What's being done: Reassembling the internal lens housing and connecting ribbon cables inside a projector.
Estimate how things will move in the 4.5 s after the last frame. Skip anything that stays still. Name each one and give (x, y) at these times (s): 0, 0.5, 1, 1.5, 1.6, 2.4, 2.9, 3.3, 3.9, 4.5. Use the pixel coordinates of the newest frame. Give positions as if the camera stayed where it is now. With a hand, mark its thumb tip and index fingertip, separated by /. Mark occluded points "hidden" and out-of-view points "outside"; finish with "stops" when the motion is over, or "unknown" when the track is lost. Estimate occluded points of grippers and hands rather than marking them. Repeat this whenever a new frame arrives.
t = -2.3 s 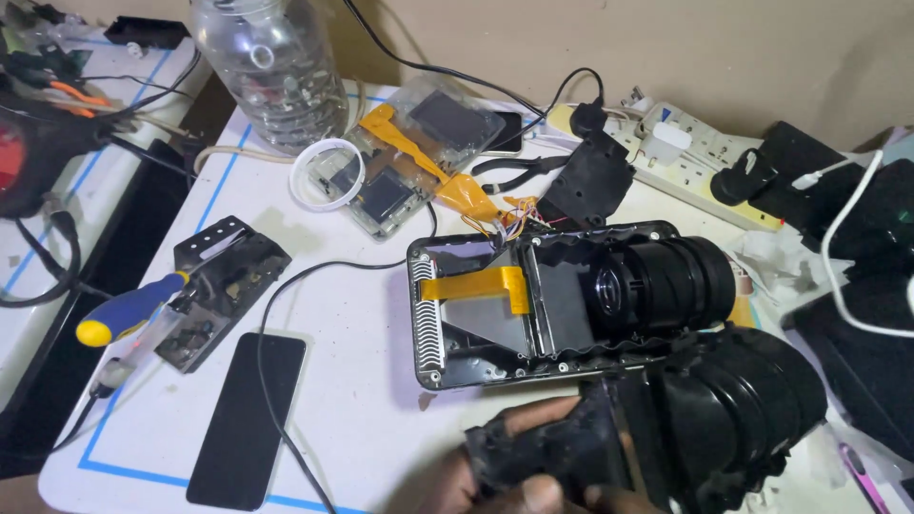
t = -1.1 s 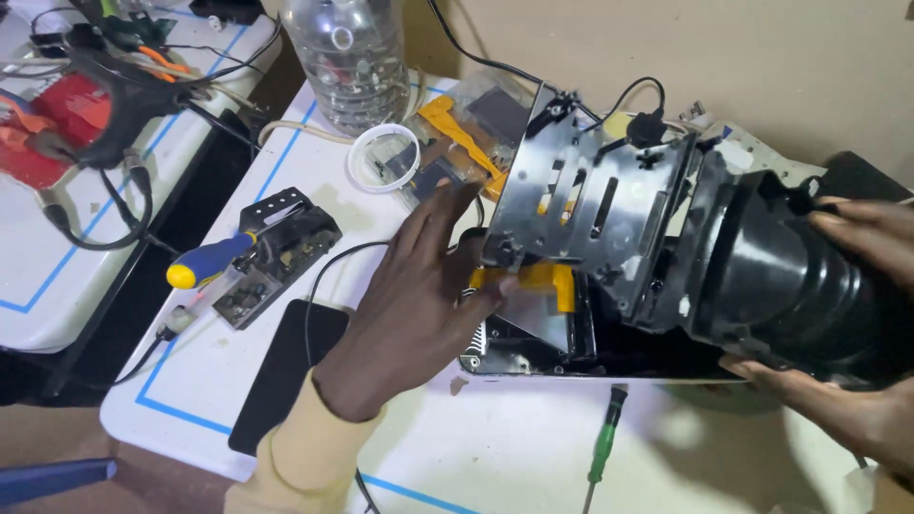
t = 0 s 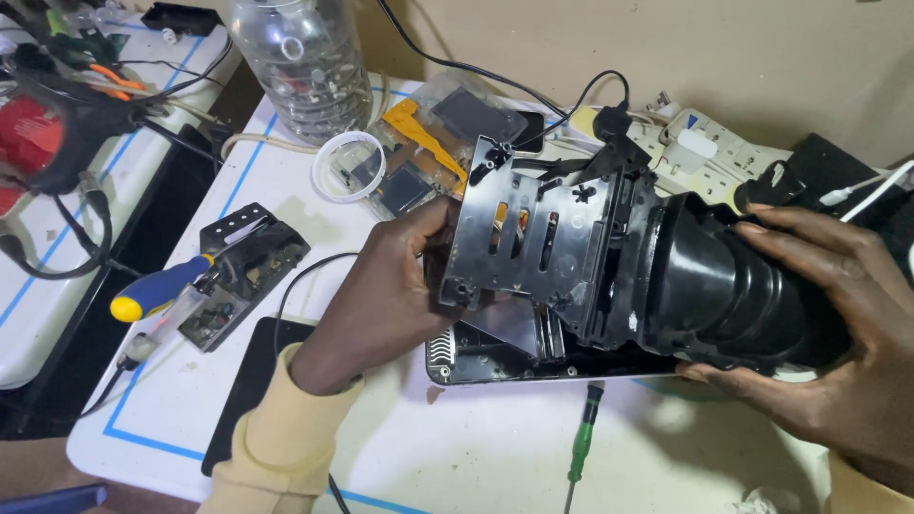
black plastic lens housing cover: (643, 264) (636, 259) (622, 277) (636, 267) (639, 265) (596, 300) (593, 300) (595, 302) (615, 288) (624, 284)
orange ribbon cable: (500, 220) (489, 212) (591, 275) (619, 256) (622, 252) (508, 263) stops
left hand: (520, 307)/(503, 245) (504, 278)/(527, 239) (525, 280)/(567, 229) (528, 237)/(548, 205) (530, 231)/(553, 200) (436, 281)/(454, 242) (430, 288)/(454, 266) (432, 297)/(455, 263) (442, 261)/(465, 227) (459, 280)/(501, 211)
right hand: (687, 374)/(750, 224) (684, 367)/(738, 212) (685, 367)/(711, 212) (700, 361)/(720, 208) (700, 359)/(721, 210) (658, 372)/(646, 248) (659, 376)/(649, 251) (676, 378)/(685, 230) (683, 360)/(759, 219) (735, 353)/(767, 231)

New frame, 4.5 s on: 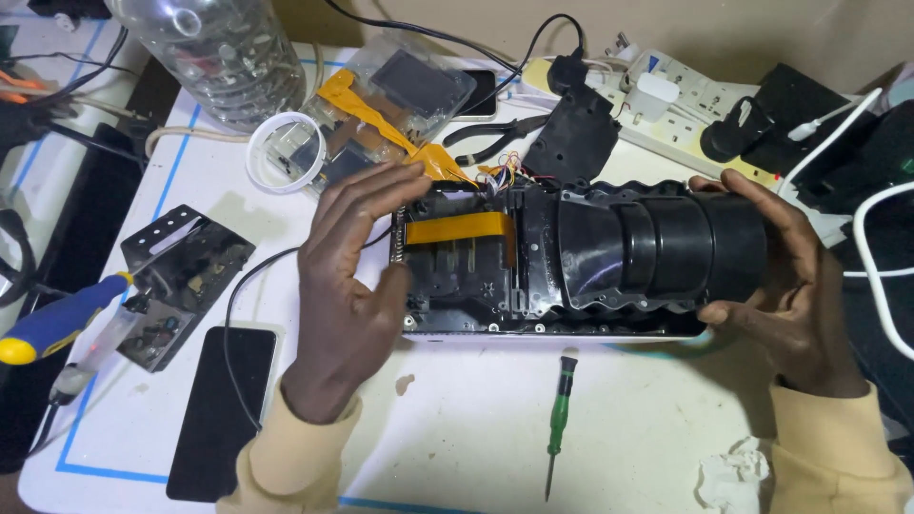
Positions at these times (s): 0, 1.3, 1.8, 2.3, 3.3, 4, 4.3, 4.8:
black plastic lens housing cover: (578, 253) (599, 249) (596, 251) (589, 249) (596, 248) (599, 246) (598, 248) (611, 246)
left hand: (399, 268)/(432, 186) (530, 328)/(533, 170) (527, 329)/(527, 169) (523, 327)/(525, 171) (532, 335)/(529, 177) (535, 330)/(535, 182) (534, 327)/(540, 184) (548, 319)/(558, 176)
right hand: (701, 313)/(730, 176) (745, 293)/(739, 187) (734, 295)/(731, 187) (726, 293)/(724, 190) (729, 296)/(736, 188) (739, 291)/(741, 185) (733, 303)/(745, 193) (728, 314)/(765, 196)

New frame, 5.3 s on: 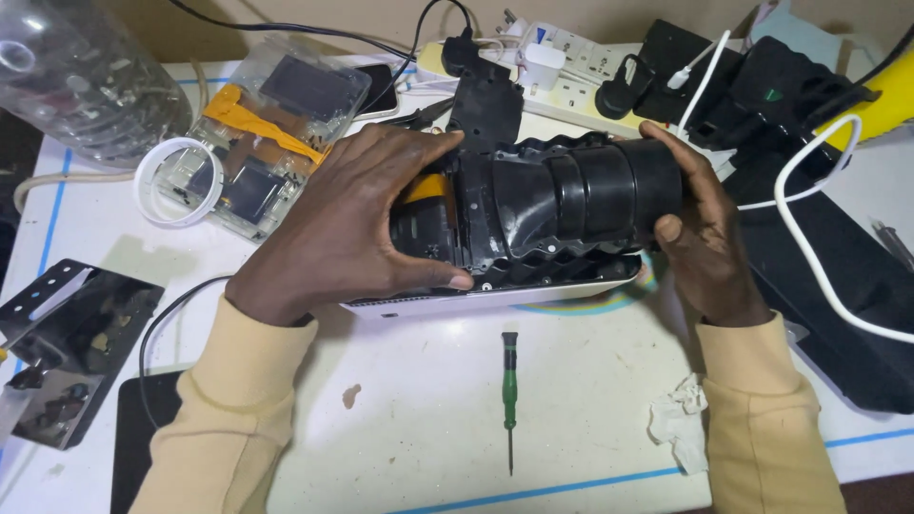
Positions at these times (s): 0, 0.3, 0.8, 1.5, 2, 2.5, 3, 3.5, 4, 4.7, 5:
black plastic lens housing cover: (523, 204) (531, 201) (542, 193) (540, 190) (522, 189) (524, 190) (546, 188) (528, 197) (501, 209) (455, 218) (473, 218)
left hand: (469, 289)/(462, 133) (473, 291)/(467, 135) (464, 292)/(459, 132) (477, 286)/(460, 140) (464, 291)/(455, 137) (472, 291)/(459, 136) (472, 286)/(461, 133) (460, 291)/(449, 135) (464, 296)/(451, 153) (330, 175)/(345, 153) (368, 93)/(385, 118)
right hand: (668, 224)/(648, 129) (667, 221)/(651, 125) (658, 227)/(650, 134) (668, 212)/(651, 135) (661, 220)/(648, 129) (665, 222)/(650, 135) (682, 206)/(647, 125) (647, 214)/(628, 144) (640, 218)/(624, 144) (589, 187)/(575, 134) (546, 181)/(541, 143)

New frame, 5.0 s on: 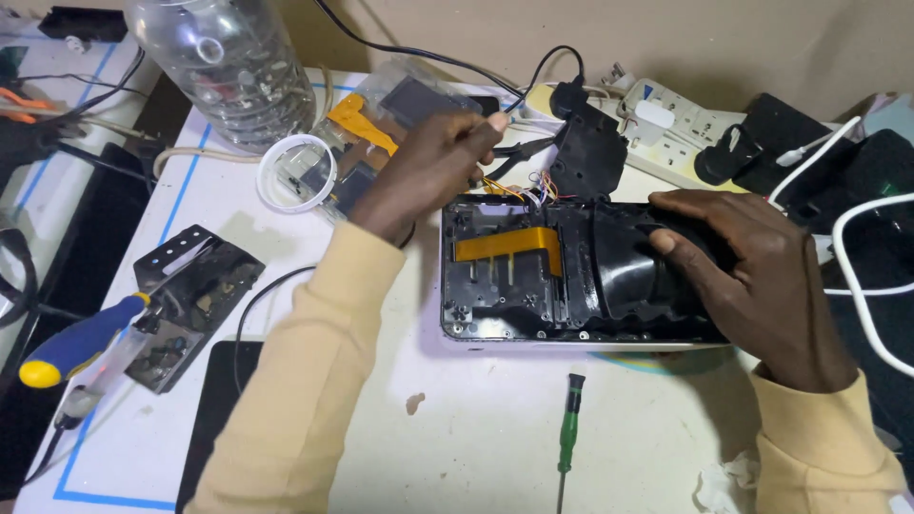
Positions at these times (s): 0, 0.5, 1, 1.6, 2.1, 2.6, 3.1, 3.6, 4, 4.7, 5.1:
small circuit board with coloured wires: hidden (512, 185) (509, 178) (502, 181) (530, 178) (542, 180) (531, 156) (523, 156) (501, 161) (512, 149) (534, 146)
flat black plastic speaker module: (588, 153) (588, 153) (588, 153) (588, 153) (588, 153) (588, 153) (588, 153) (588, 153) (588, 153) (576, 144) (594, 113)
left hand: (497, 128)/(500, 150) (567, 172)/(549, 181) (554, 154)/(517, 170) (518, 153)/(484, 164) (519, 153)/(510, 129) (517, 184)/(523, 164) (514, 135)/(512, 135) (525, 167)/(520, 145) (508, 172)/(511, 159) (486, 125)/(505, 138) (502, 149)/(501, 144)
right hand: (656, 238)/(655, 201) (657, 238)/(656, 204) (658, 236)/(658, 204) (661, 235)/(661, 206) (685, 234)/(686, 207) (707, 231)/(707, 205) (709, 227)/(703, 204) (626, 186)/(628, 155) (621, 134)/(592, 105) (586, 187)/(567, 117) (587, 169)/(630, 74)

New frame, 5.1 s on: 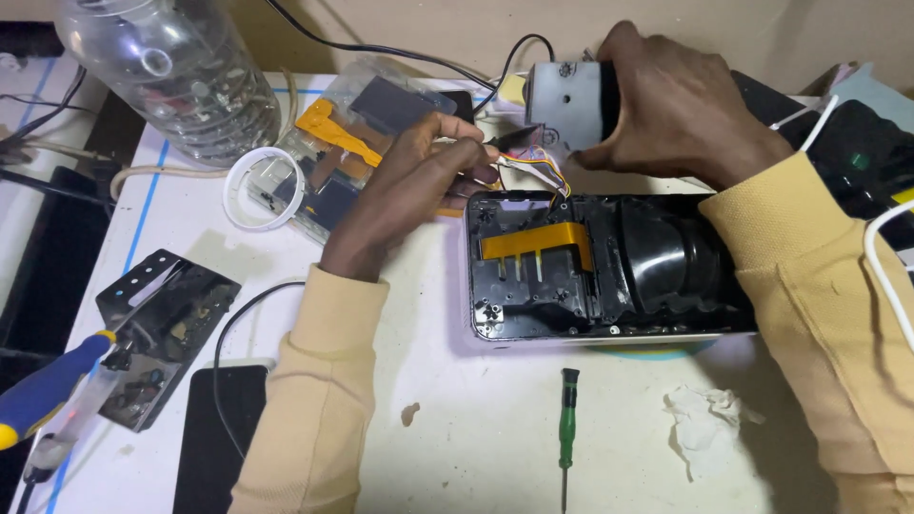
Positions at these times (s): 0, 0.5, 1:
small circuit board with coloured wires: (517, 146) (496, 167) (511, 160)
flat black plastic speaker module: (574, 106) (565, 150) (591, 178)
left hand: (484, 151)/(482, 145) (477, 177)/(490, 161) (482, 152)/(497, 151)
right hand: (571, 164)/(607, 63) (586, 189)/(594, 144) (523, 179)/(501, 173)

